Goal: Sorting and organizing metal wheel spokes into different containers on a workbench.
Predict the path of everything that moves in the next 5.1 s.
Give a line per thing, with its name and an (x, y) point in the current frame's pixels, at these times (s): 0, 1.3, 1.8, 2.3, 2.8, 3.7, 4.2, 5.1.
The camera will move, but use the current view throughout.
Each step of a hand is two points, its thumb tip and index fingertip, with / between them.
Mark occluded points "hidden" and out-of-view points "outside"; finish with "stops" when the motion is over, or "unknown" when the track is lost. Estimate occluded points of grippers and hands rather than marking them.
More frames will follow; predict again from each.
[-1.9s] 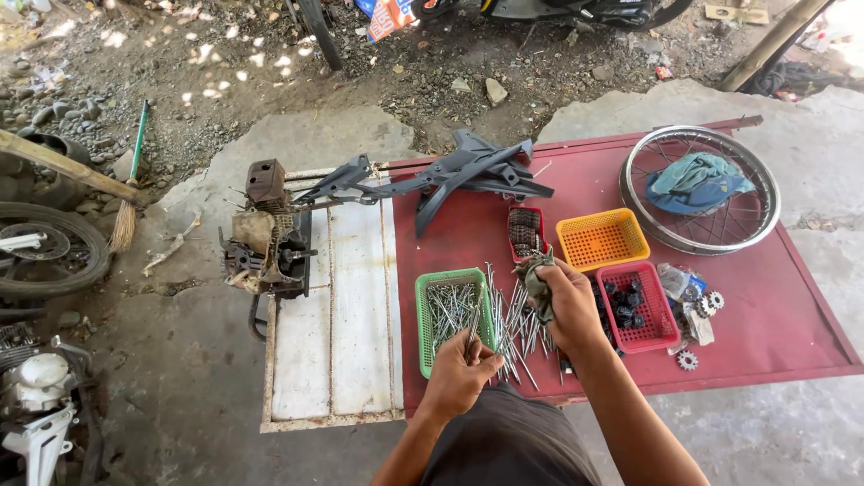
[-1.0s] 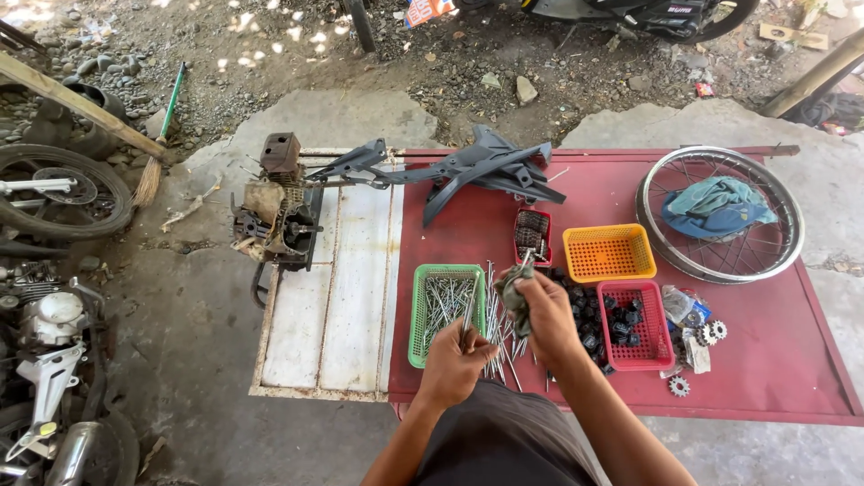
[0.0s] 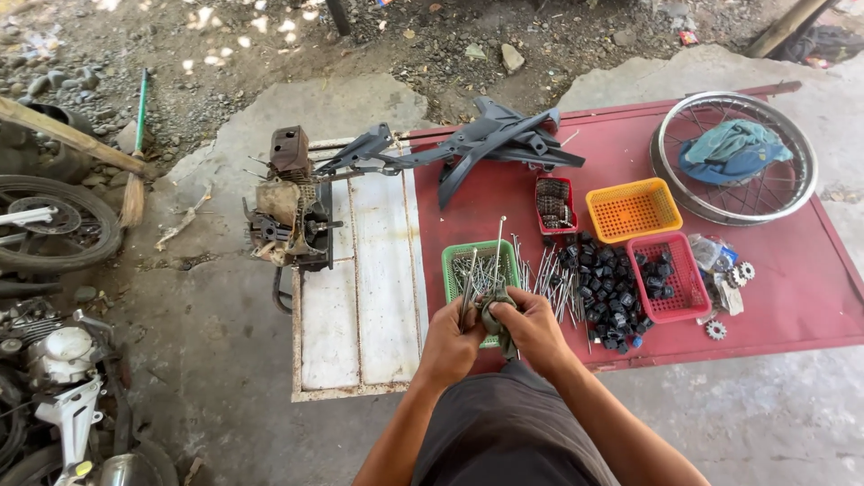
olive green rag: (494, 317) (587, 284) (591, 300) (512, 304) (492, 276) (583, 250) (581, 276) (543, 267)
small bunch of metal spokes: (468, 290) (554, 260) (541, 283) (473, 294) (455, 284) (531, 298) (537, 277) (486, 276)
metal wheel spoke: (498, 259) (583, 225) (580, 240) (498, 270) hidden hidden hidden hidden
metal wheel spoke: hidden hidden hidden hidden hidden (571, 259) (574, 243) (535, 263)
left hand: (491, 322)/(469, 331) (584, 290)/(570, 301) (585, 307)/(570, 320) (492, 303)/(486, 313) (459, 296)/(472, 294) (553, 302)/(555, 300) (562, 304)/(561, 298) (511, 303)/(510, 305)
right hand: (490, 307)/(486, 310) (579, 273)/(573, 278) (582, 267)/(579, 290) (503, 297)/(504, 306) (499, 248)/(487, 264) (583, 240)/(572, 245) (573, 267)/(570, 272) (539, 255)/(535, 251)

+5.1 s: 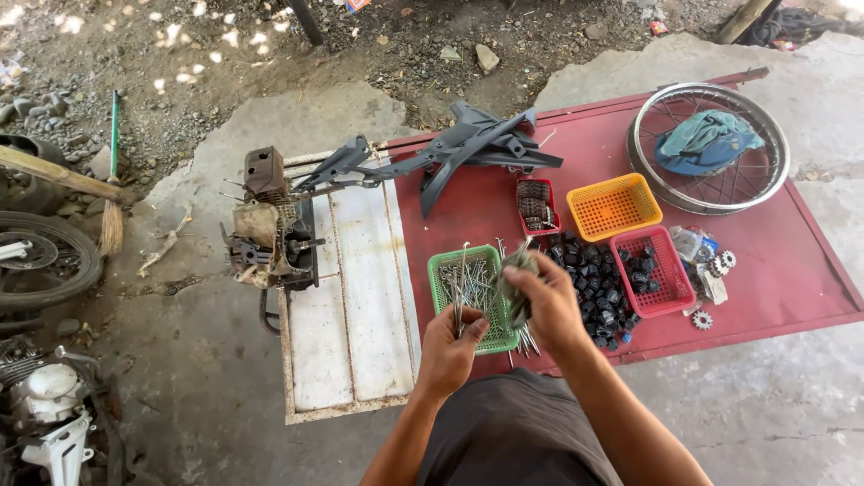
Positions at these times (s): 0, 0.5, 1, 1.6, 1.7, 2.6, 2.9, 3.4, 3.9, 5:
olive green rag: (516, 281) (527, 298) (575, 246) (519, 286) (525, 270) (551, 265) (520, 299) (526, 274) (511, 308) (535, 262)
small bunch of metal spokes: (460, 293) (482, 277) (512, 294) (464, 284) (467, 291) (493, 307) (469, 295) (471, 314) (457, 295) (480, 306)
metal wheel spoke: (508, 277) (526, 252) (561, 266) (512, 259) (511, 272) (535, 278) (515, 267) (510, 285) (506, 266) (517, 279)
left hand: (486, 319)/(486, 321) (522, 301)/(520, 310) (539, 316)/(547, 319) (502, 314)/(499, 312) (497, 318)/(498, 320) (527, 329)/(526, 328) (520, 321)/(509, 321) (498, 337)/(506, 337) (510, 320)/(502, 322) (510, 327)/(516, 327)
right hand: (511, 269)/(507, 265) (518, 288)/(519, 288) (568, 231)/(564, 228) (510, 271)/(506, 268) (515, 257)/(513, 252) (543, 253)/(541, 250) (511, 284)/(508, 282) (515, 260)/(514, 256) (499, 298)/(496, 295) (525, 248)/(522, 249)

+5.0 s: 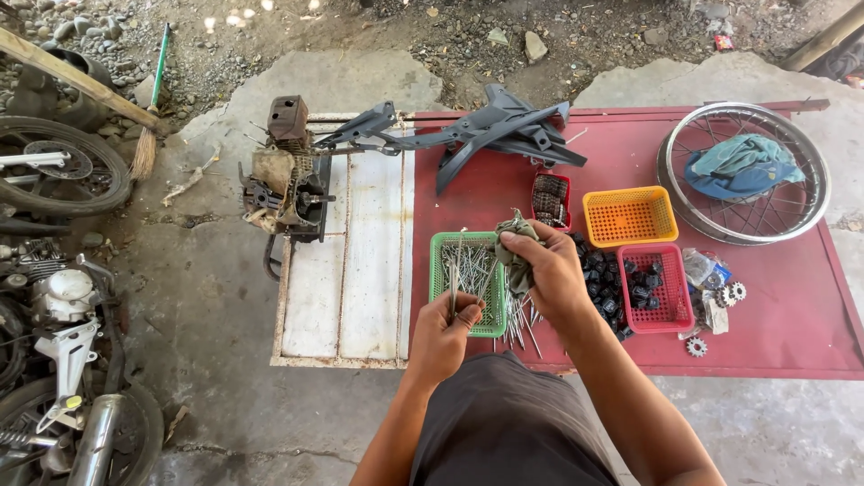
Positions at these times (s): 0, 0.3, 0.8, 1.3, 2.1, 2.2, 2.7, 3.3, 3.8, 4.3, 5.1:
olive green rag: (516, 248) (490, 275) (518, 252) (489, 288) (479, 282) (483, 279) (478, 282) (515, 256) (558, 287) (561, 250) (526, 272)
small bunch of metal spokes: (455, 281) (438, 271) (459, 289) (445, 271) (439, 264) (438, 263) (429, 267) (480, 294) (521, 307) (501, 304) (443, 308)
metal wheel spoke: (495, 262) (489, 250) (499, 269) (492, 252) (478, 240) (483, 241) hidden hidden hidden hidden hidden
metal wheel spoke: hidden hidden hidden hidden hidden hidden hidden (512, 256) (554, 253) (547, 270) (501, 291)
left hand: (479, 307)/(485, 308) (485, 304)/(477, 303) (482, 314)/(491, 315) (487, 305)/(479, 301) (471, 282)/(473, 286) (453, 274)/(459, 280) (432, 266)/(446, 268) (488, 297)/(501, 305) (548, 319)/(550, 319) (527, 327)/(530, 325) (472, 330)/(475, 340)
right hand: (508, 233)/(506, 234) (480, 258)/(478, 260) (513, 237)/(509, 233) (479, 277)/(477, 275) (469, 269)/(466, 273) (474, 265)/(471, 274) (470, 264)/(470, 278) (511, 250)/(503, 255) (550, 279)/(544, 283) (557, 239)/(554, 256) (525, 246)/(518, 270)

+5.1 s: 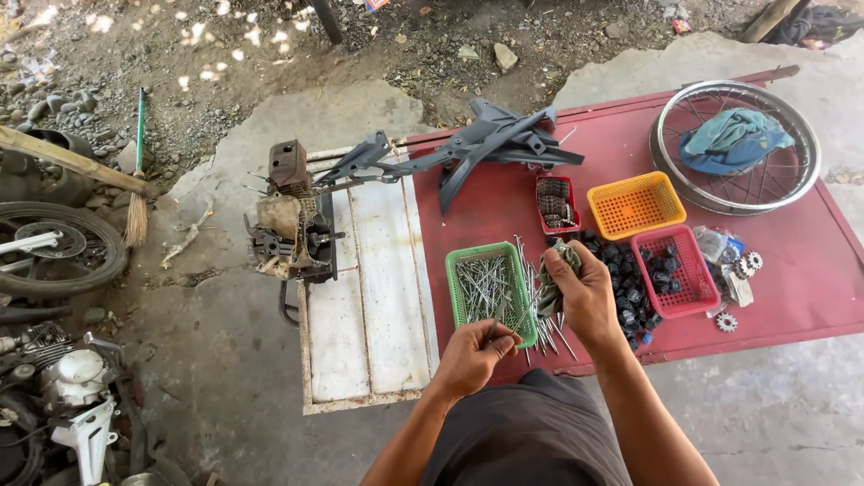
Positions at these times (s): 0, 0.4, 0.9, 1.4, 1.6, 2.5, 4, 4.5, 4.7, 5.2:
olive green rag: (556, 274) (523, 299) (606, 250) (588, 270) (578, 251) (557, 272) (559, 241) (551, 266) (585, 234) (580, 293)
small bunch of metal spokes: (481, 324) (480, 292) (548, 309) (544, 315) (522, 321) (494, 307) (494, 305) (506, 291) (512, 300) (542, 296)
metal wheel spoke: (535, 297) (539, 253) (588, 273) (580, 261) (558, 272) (544, 275) (543, 270) (551, 239) (566, 259) (574, 239)
left hand: (513, 341)/(519, 349) (519, 313)/(511, 314) (577, 326)/(577, 327) (573, 323)/(573, 327) (551, 329)/(555, 335) (525, 324)/(525, 326) (538, 324)/(528, 326) (536, 305)/(537, 306) (555, 320)/(546, 319) (588, 309)/(575, 312)
right hand: (551, 250)/(548, 274) (510, 281)/(510, 296) (593, 236)/(594, 249) (573, 257)/(573, 271) (568, 229)/(569, 248) (549, 252)/(546, 267) (562, 224)/(559, 227) (549, 251)/(547, 252) (585, 222)/(586, 220) (569, 279)/(570, 281)

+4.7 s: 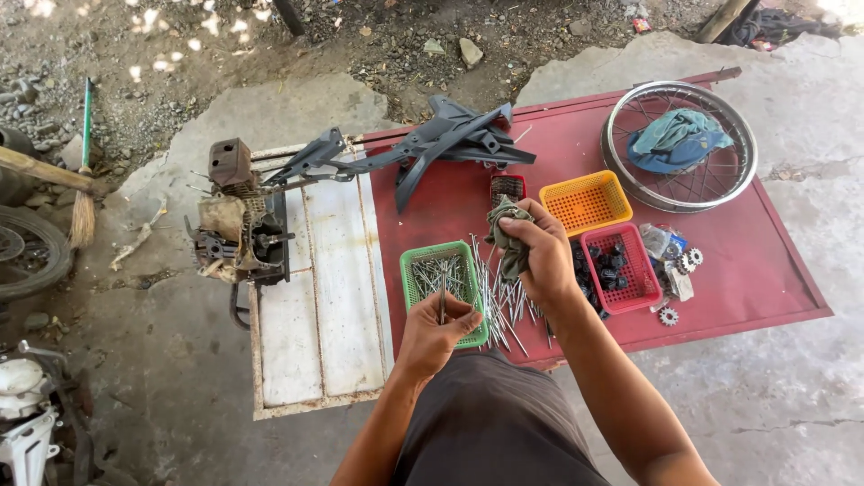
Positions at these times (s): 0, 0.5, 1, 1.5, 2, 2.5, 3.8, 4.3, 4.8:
olive green rag: (508, 232) (507, 290) (532, 279) (512, 241) (454, 315) (505, 260) (485, 302) (486, 266) (458, 306)
small bunch of metal spokes: (441, 297) (469, 293) (481, 294) (472, 316) (411, 312) (459, 330) (435, 292) (424, 318) (416, 315)
metal wheel spoke: (491, 257) (502, 236) (527, 243) (505, 279) (446, 261) (489, 285) (480, 240) (468, 289) (457, 263)
left hand: (482, 317)/(474, 316) (513, 306)/(500, 309) (521, 312)/(512, 316) (497, 324)/(507, 327) (454, 332)/(444, 336) (473, 340)/(485, 337) (482, 300)/(475, 308) (445, 339)/(453, 337) (453, 334)/(445, 332)
right hand: (508, 220)/(509, 217) (496, 276)/(498, 278) (519, 264)/(521, 271) (509, 222)/(507, 227) (441, 299)/(441, 301) (501, 241)/(501, 246) (471, 290)/(475, 293) (485, 252)/(487, 257) (448, 293)/(445, 296)

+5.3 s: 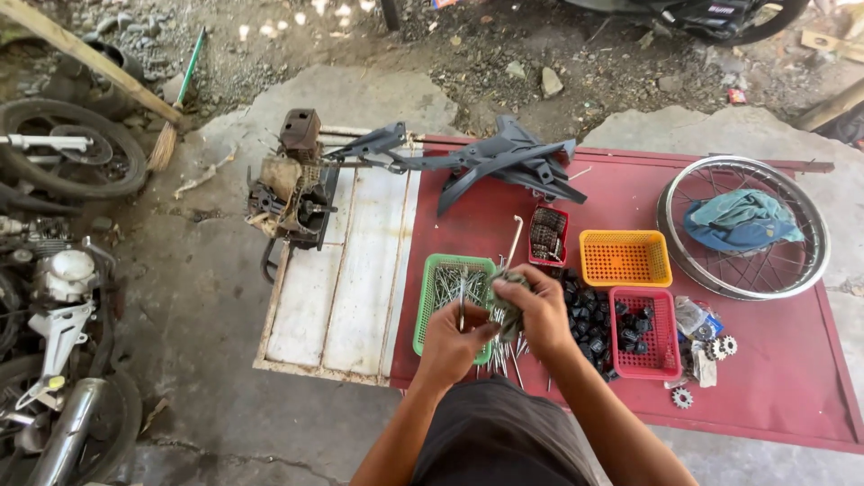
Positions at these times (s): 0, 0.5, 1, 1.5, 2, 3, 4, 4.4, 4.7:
olive green rag: (506, 300) (543, 268) (460, 299) (469, 298) (518, 296) (526, 335) (511, 296) (595, 307) (564, 340)
small bunch of metal spokes: (462, 300) (493, 317) (418, 277) (428, 293) (457, 314) (477, 304) (437, 299) (456, 247) (530, 259)
metal wheel spoke: (509, 257) (529, 284) (467, 261) hidden hidden hidden hidden hidden hidden
metal wheel spoke: hidden hidden hidden hidden (504, 288) (507, 330) (504, 279) (513, 275) (538, 307)
left hand: (501, 328)/(492, 323) (520, 329)/(525, 329) (422, 288)/(435, 292) (426, 291)/(444, 298) (467, 312)/(485, 318) (494, 314)/(490, 319) (460, 305)/(468, 303) (469, 258)/(471, 270) (537, 277)/(535, 289)
right hand: (498, 278)/(498, 282) (543, 250)/(528, 253) (454, 286)/(450, 297) (479, 281)/(472, 288) (521, 277)/(516, 280) (517, 345)/(510, 343) (520, 273)/(511, 270) (602, 284)/(589, 284) (548, 336)/(538, 330)

